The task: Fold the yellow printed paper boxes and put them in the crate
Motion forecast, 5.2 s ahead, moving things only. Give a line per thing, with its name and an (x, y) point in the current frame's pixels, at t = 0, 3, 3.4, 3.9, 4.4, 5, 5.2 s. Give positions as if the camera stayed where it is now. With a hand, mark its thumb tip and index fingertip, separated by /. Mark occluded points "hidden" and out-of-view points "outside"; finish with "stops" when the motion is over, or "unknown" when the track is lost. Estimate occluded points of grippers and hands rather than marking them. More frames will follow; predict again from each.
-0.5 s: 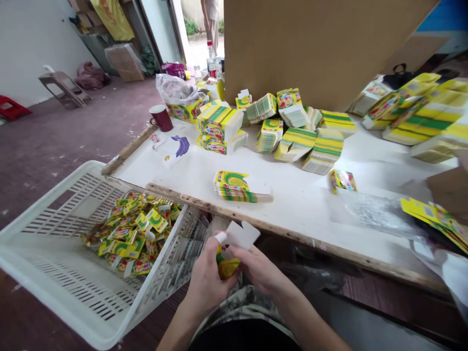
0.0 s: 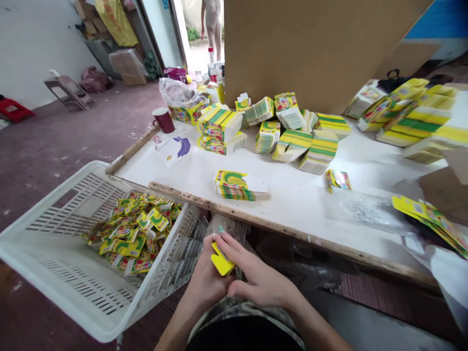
yellow printed paper box: (233, 180) (185, 241) (179, 247) (204, 230) (210, 248) (227, 250) (223, 247)
left hand: (231, 271)/(233, 250) (179, 240)/(200, 220) (164, 240)/(193, 229) (201, 228)/(201, 217) (230, 279)/(218, 228) (231, 263)/(227, 233) (231, 259)/(226, 231)
right hand: (223, 288)/(215, 238) (205, 263)/(217, 243) (205, 274)/(209, 242) (212, 242)/(213, 236) (228, 249)/(210, 248) (235, 232)/(226, 216) (228, 248)/(221, 222)

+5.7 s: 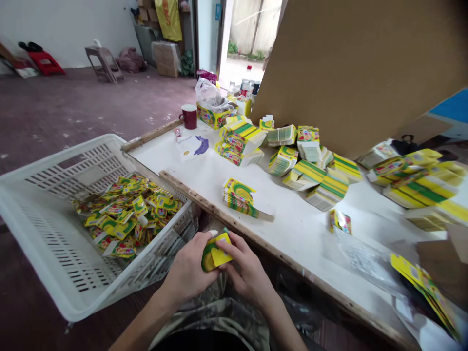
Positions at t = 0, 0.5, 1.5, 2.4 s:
yellow printed paper box: (216, 253) (219, 260) (224, 249) hidden
left hand: (216, 263)/(215, 237) (215, 272)/(220, 236) (220, 262)/(220, 232) (216, 254)/(208, 217)
right hand: (226, 265)/(217, 244) (228, 278)/(220, 264) (225, 261)/(230, 235) (238, 214)/(246, 211)

